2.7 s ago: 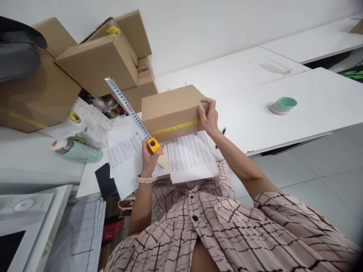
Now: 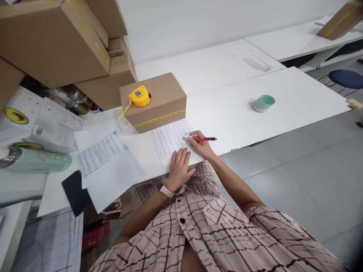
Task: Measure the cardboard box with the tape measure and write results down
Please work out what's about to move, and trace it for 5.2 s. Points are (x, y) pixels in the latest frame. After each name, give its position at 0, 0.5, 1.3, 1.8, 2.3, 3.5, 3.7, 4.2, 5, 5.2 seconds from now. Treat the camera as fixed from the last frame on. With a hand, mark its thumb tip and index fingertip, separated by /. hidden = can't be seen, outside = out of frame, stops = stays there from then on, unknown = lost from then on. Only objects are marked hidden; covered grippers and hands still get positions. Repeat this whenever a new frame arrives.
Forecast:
yellow tape measure: (140, 96) (140, 96) (140, 96) (140, 96) (140, 96) (140, 96) (140, 96) (140, 96) (166, 114) (160, 119)
red and black pen: (204, 139) (201, 140) (200, 140) (200, 140) (200, 140) (201, 140) (202, 140) (211, 135) (203, 140) (203, 140)
left hand: (193, 166)/(190, 152) (194, 164)/(192, 151) (194, 164)/(191, 151) (194, 164)/(191, 151) (194, 164)/(192, 151) (194, 164)/(192, 151) (194, 164)/(192, 151) (192, 169)/(190, 156) (164, 112)/(160, 104) (162, 115)/(158, 109)
right hand: (188, 138)/(190, 139) (188, 142)/(194, 145) (189, 142)/(194, 145) (188, 142)/(195, 145) (189, 142)/(195, 145) (190, 142)/(195, 144) (189, 142)/(196, 144) (210, 132)/(206, 129) (198, 117)/(189, 117) (179, 106)/(174, 113)

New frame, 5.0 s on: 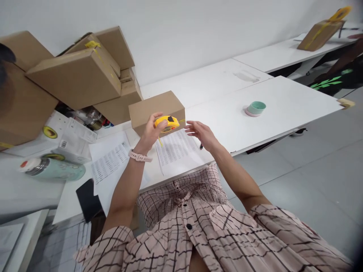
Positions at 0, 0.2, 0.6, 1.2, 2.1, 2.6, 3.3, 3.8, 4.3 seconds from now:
yellow tape measure: (167, 123) (163, 127) (122, 116) (120, 120) (175, 140) (175, 137) (150, 143) (125, 129) (166, 157)
left hand: (165, 120)/(162, 116) (164, 123)/(161, 119) (119, 110)/(120, 112) (117, 113)/(120, 115) (171, 130)/(176, 134) (171, 123)/(176, 129) (154, 140)/(150, 136) (125, 126)/(122, 122) (167, 152)/(166, 147)
right hand: (194, 123)/(188, 125) (177, 115)/(174, 121) (180, 87)/(186, 90) (174, 97)/(180, 102) (153, 92)/(159, 97) (154, 96)/(158, 100) (176, 75)/(174, 85) (173, 92)/(175, 93) (175, 92)/(168, 89)

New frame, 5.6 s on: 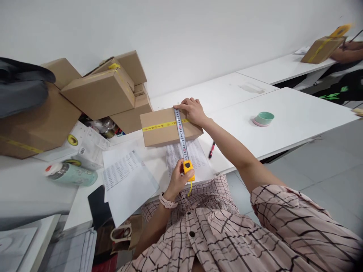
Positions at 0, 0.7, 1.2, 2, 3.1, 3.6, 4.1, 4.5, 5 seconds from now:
yellow tape measure: (188, 170) (188, 176) (143, 155) (179, 194) (161, 125) stops
left hand: (194, 169)/(189, 163) (192, 176)/(189, 166) (141, 152)/(139, 149) (181, 209)/(179, 186) (175, 144)/(174, 134) (210, 177)/(206, 163) (212, 175)/(209, 163) stops
right hand: (181, 107)/(174, 107) (183, 109)/(175, 103) (192, 116)/(195, 106) (221, 131)/(211, 125) (218, 144)/(215, 142) (213, 147)/(206, 151) (204, 151)/(210, 154) stops

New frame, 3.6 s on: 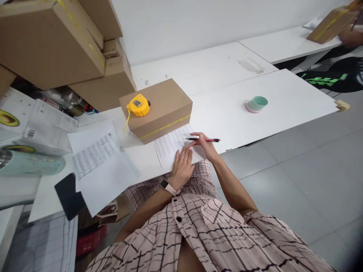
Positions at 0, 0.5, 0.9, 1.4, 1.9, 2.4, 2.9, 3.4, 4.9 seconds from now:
left hand: (194, 164)/(191, 150) (196, 162)/(195, 150) (196, 163)/(195, 149) (196, 163)/(195, 149) (196, 163)/(195, 149) (196, 163)/(195, 149) (196, 163)/(195, 149) (196, 163)/(195, 149) (152, 114)/(137, 100)
right hand: (200, 135)/(193, 138) (190, 138)/(196, 141) (191, 139)/(197, 143) (192, 140)/(197, 143) (192, 139)/(198, 143) (193, 139)/(198, 142) (193, 139)/(199, 142) (194, 139)/(199, 142) (214, 131)/(208, 123)

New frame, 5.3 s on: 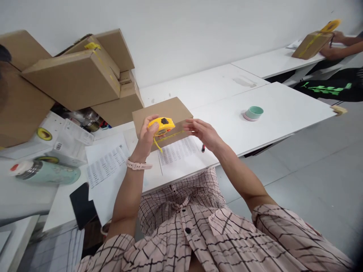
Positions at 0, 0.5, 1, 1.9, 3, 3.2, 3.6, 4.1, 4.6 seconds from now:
yellow tape measure: (162, 125) (132, 121) (122, 130) (171, 159) (178, 146) (151, 158) (134, 146) (164, 147) (179, 154)
left hand: (157, 124)/(158, 118) (125, 115)/(128, 117) (116, 122)/(120, 125) (164, 153)/(172, 148) (177, 140)/(179, 141) (154, 157)/(148, 148) (134, 142)/(134, 139) (167, 147)/(163, 138) (184, 153)/(179, 146)
right hand: (193, 124)/(188, 124) (181, 95)/(186, 98) (183, 107)/(185, 107) (164, 93)/(163, 98) (159, 95)/(160, 99) (183, 84)/(181, 92) (181, 107)/(182, 103) (171, 89)/(171, 96) (160, 88)/(169, 94)

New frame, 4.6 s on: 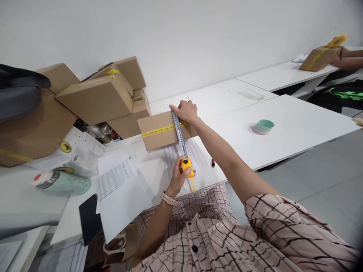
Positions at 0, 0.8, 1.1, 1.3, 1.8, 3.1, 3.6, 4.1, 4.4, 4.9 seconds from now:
cardboard box with yellow tape stripe: (167, 129) (167, 130) (170, 136) stops
yellow tape measure: (186, 167) (187, 169) (172, 193) (178, 207) (187, 211) (159, 135) stops
red and black pen: (213, 162) (213, 162) (213, 162) (213, 162) (213, 162) (224, 158) (212, 155) stops
left hand: (191, 167)/(186, 159) (192, 172)/(185, 161) (178, 198)/(171, 181) (182, 214)/(174, 192) (194, 225)/(184, 193) (211, 188)/(208, 171) (212, 183)/(210, 168) stops
right hand: (169, 104)/(177, 109) (171, 105)/(178, 110) (175, 118)/(182, 119) (186, 137)/(189, 134) (203, 163)/(202, 171) (228, 157)/(222, 153) (203, 154)/(203, 158) (205, 155)/(209, 159) stops

